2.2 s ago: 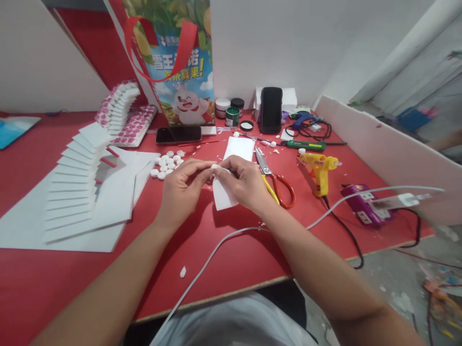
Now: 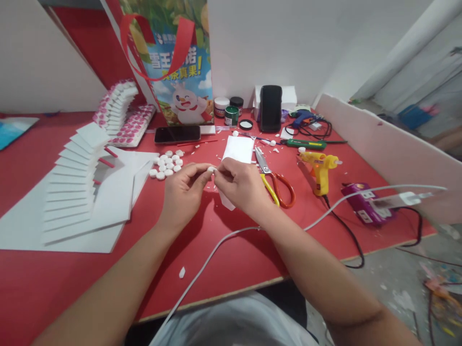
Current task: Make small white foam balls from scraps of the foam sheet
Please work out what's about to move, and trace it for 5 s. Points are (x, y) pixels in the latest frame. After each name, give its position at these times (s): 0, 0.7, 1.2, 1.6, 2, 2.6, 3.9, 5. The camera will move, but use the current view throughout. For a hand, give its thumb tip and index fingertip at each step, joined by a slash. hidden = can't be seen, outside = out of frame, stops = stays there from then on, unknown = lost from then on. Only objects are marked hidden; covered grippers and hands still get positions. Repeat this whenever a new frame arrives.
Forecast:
thin white sheet with rolled end: (219, 183) (220, 181) (221, 186) (223, 187) (222, 188) (224, 185) (223, 177) (228, 181)
left hand: (213, 170)/(215, 168) (210, 168)/(214, 170) (210, 170)/(216, 171) (209, 174)/(219, 161) (210, 176)/(221, 161) (216, 177)/(222, 174) (210, 171)/(214, 167) (211, 174)/(212, 169)

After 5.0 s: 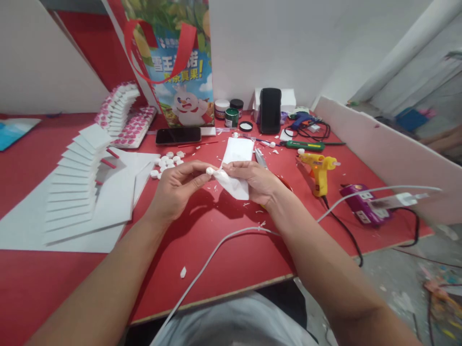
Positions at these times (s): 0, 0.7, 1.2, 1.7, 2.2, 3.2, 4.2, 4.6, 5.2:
thin white sheet with rolled end: (229, 182) (227, 187) (222, 181) (220, 180) (222, 183) (226, 180) (217, 170) stops
right hand: (219, 169)/(226, 173) (213, 175)/(218, 179) stops

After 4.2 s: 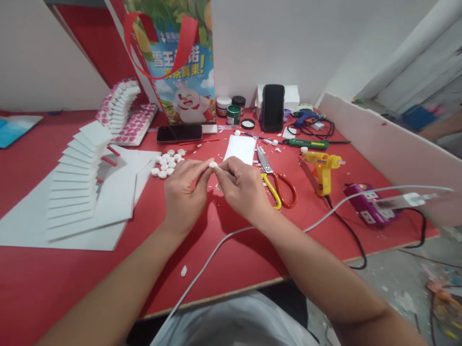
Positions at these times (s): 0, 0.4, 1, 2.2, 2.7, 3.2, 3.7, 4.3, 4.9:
right hand: (214, 169)/(220, 179) (215, 172)/(220, 180) (213, 173)/(220, 176) (214, 171)/(216, 181) (223, 159)/(213, 173) (216, 170)/(214, 176) (214, 169)/(222, 174) (215, 168)/(215, 178) (219, 169)/(219, 178)

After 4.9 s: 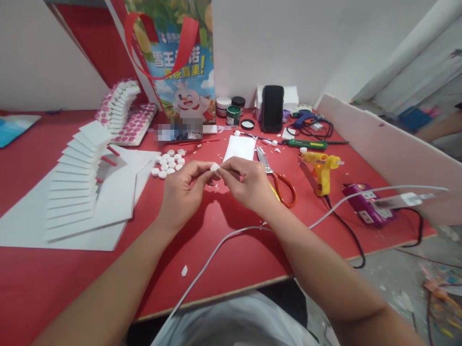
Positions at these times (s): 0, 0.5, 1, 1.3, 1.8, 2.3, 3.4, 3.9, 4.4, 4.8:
thin white sheet with rolled end: (216, 167) (216, 167) (214, 168) (212, 171) (213, 173) (218, 173) (189, 174) (211, 172) (215, 179) (215, 178)
left hand: (214, 171)/(217, 168) (214, 168)/(216, 166) (216, 171)/(213, 167) (213, 173)/(212, 171) (216, 176)/(219, 171) (211, 172)/(217, 171) (203, 183)/(206, 181) (213, 177)/(214, 177) (219, 181)/(219, 180) (218, 180)/(216, 181)
right hand: (220, 169)/(220, 178) (214, 167)/(222, 178) (218, 172)/(219, 181) (219, 177)/(215, 182) (219, 176)/(219, 185) (228, 152)/(220, 168) (217, 175)/(209, 165) (215, 178)/(213, 161) (224, 177)/(223, 177) (222, 177)/(220, 157)

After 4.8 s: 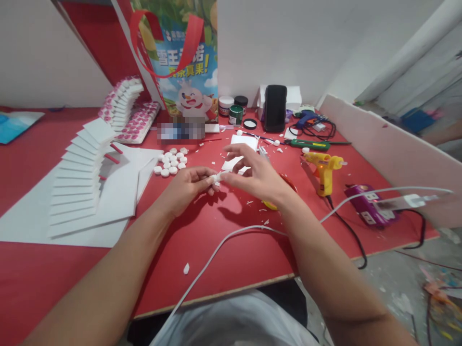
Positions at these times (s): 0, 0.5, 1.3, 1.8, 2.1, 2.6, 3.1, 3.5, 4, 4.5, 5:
left hand: (220, 179)/(219, 180) (222, 179)/(222, 182) (219, 176)/(222, 173) (218, 179)/(219, 177) (218, 177)/(218, 175) (217, 176)/(222, 172) (218, 170)/(219, 170) (217, 173)/(222, 168) (222, 174)/(223, 172) (219, 175)/(225, 171) (215, 174)/(218, 174)
right hand: (225, 176)/(223, 156) (223, 179)/(224, 184) (223, 177)/(224, 185) (221, 176)/(219, 185) (218, 175)/(217, 183) (217, 171)/(221, 176) (219, 171)/(221, 177) (221, 172)/(221, 181) (224, 171)/(223, 176) (222, 175)/(221, 180) (235, 145)/(235, 163)

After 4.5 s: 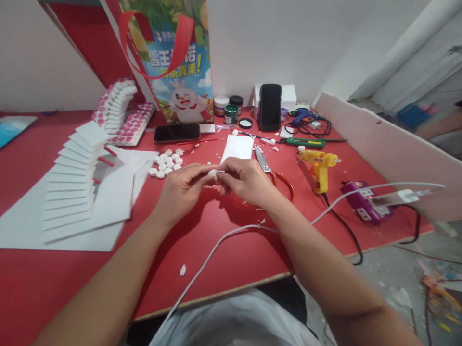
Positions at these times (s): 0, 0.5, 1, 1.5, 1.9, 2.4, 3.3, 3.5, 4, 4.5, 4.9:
thin white sheet with rolled end: (214, 173) (207, 171) (211, 175) (216, 176) (216, 174) (220, 178) (205, 165) stops
yellow hot glue gun: (320, 164) (320, 164) (320, 164) (320, 164) (320, 164) (318, 164) (245, 175) stops
left hand: (214, 175)/(220, 171) (209, 174)/(212, 174) (213, 177)/(214, 177) (220, 177)/(220, 177) (221, 177)/(218, 176) (225, 182)/(222, 179) (208, 167)/(204, 166) stops
right hand: (217, 175)/(216, 180) (227, 144)/(229, 163) (210, 171)/(217, 174) (218, 171)/(222, 174) (269, 178)/(280, 191) (305, 174)/(316, 183) (232, 184)/(228, 185) (230, 184)/(225, 182) (227, 187)/(223, 180) (232, 181)/(224, 175) (229, 184)/(226, 181)

